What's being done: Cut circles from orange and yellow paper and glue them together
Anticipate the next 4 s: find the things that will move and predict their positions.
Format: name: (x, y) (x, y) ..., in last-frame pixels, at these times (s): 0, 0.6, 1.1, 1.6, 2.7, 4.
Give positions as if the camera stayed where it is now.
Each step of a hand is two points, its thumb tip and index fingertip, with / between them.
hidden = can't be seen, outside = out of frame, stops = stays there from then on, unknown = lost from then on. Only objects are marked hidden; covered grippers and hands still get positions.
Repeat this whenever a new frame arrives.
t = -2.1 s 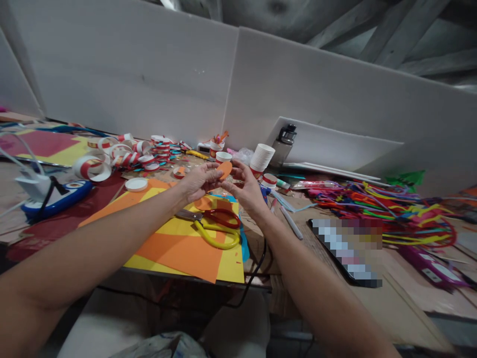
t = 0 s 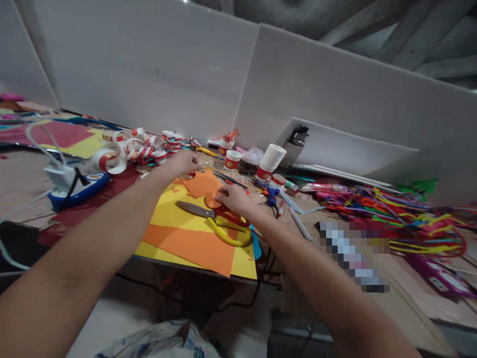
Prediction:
orange paper piece: (203, 183) (206, 184) (207, 175) (208, 155) (224, 152) (237, 158)
orange paper circle: (212, 201) (210, 201) (211, 201) hidden (240, 167) (234, 173)
left hand: (203, 170)/(195, 173) (199, 188)/(198, 177) (204, 175)/(200, 164) (204, 154)/(202, 150) (226, 164)/(222, 157) (230, 158)/(229, 166)

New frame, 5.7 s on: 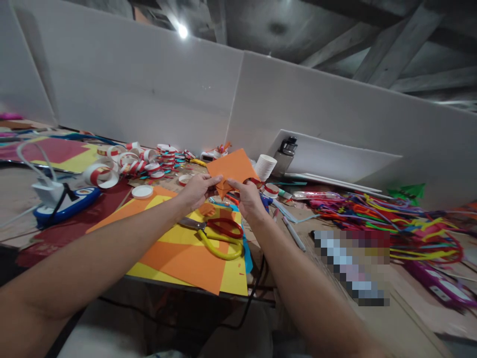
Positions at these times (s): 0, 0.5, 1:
orange paper piece: (233, 167) (230, 167) (204, 154)
orange paper circle: (223, 185) (222, 183) (200, 167)
left hand: (224, 177)/(223, 179) (225, 176)/(224, 175) (203, 161)/(201, 158)

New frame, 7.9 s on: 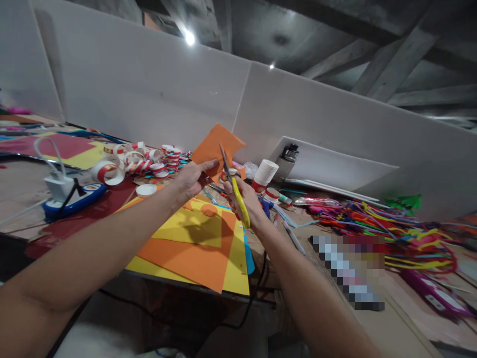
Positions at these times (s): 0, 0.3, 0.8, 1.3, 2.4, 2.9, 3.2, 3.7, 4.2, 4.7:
orange paper piece: (217, 150) (220, 150) (220, 151) (219, 153) (218, 156) (215, 161) (212, 164) (212, 166) (219, 163) (232, 173)
yellow and red scissors: (234, 188) (234, 187) (235, 188) (236, 190) (235, 192) (234, 195) (232, 196) (231, 197) (244, 184) (250, 183)
orange paper circle: (213, 167) (214, 168) (213, 168) (211, 168) (206, 170) (203, 173) (200, 173) (199, 174) (211, 170) (223, 180)
left hand: (218, 161)/(215, 153) (221, 163)/(217, 151) (219, 164)/(218, 149) (218, 165)/(218, 153) (213, 169)/(214, 155) (208, 172)/(211, 154) (205, 174)/(210, 159) (205, 176)/(205, 166) (216, 174)/(208, 168) (237, 190)/(234, 184)
right hand: (222, 183)/(228, 192) (223, 183)/(229, 191) (224, 184)/(232, 193) (223, 187)/(232, 195) (222, 190)/(229, 199) (221, 193)/(228, 201) (220, 196)/(228, 203) (217, 198)/(226, 204) (227, 187)/(234, 176) (231, 183)/(243, 177)

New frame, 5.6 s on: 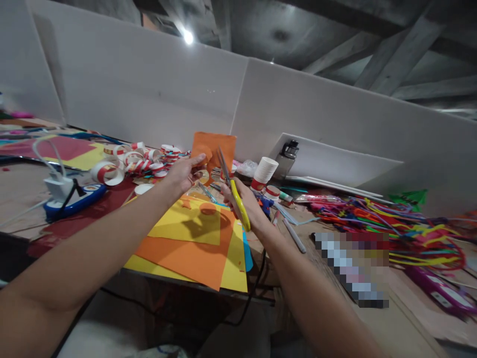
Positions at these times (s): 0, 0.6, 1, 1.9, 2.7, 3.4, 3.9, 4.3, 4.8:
orange paper piece: (214, 149) (221, 145) (234, 131) (233, 140) (187, 127) (186, 129) (199, 138) (210, 146) (215, 148)
yellow and red scissors: (233, 190) (239, 187) (244, 181) (242, 184) (215, 207) (232, 192) (234, 190) (226, 195) (232, 193)
orange paper circle: (203, 154) (208, 150) (218, 143) (217, 146) (175, 135) (175, 136) (188, 145) (198, 153) (202, 155)
orange paper circle: (207, 208) (207, 208) (207, 208) (207, 208) (207, 208) (220, 193) (215, 196) (213, 216) (213, 216)
left hand: (206, 156)/(202, 157) (214, 152)/(210, 150) (223, 141)/(219, 137) (220, 144)/(217, 146) (182, 131)/(175, 136) (180, 133)/(175, 138) (191, 144)/(188, 146) (202, 152)/(198, 154) (208, 154)/(204, 155)
right hand: (219, 186)/(224, 189) (224, 184)/(228, 192) (233, 180)/(233, 183) (228, 180)/(225, 179) (208, 213)/(211, 198) (225, 194)/(226, 182) (219, 198)/(222, 184) (212, 200)/(215, 190) (217, 190)/(222, 195)

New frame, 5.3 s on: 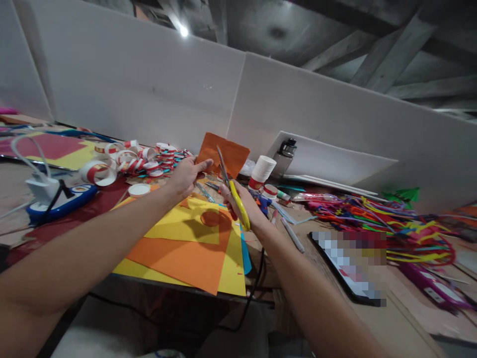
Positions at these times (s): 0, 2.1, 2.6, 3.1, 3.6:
orange paper piece: (224, 156) (228, 163) (222, 164) (217, 168) (212, 166)
orange paper circle: (209, 161) (212, 168) (208, 168) (202, 170) (198, 165)
left hand: (218, 161)/(212, 161) (219, 168)/(214, 169) (216, 170)/(209, 170) (206, 173)/(204, 170) (201, 168)/(198, 163)

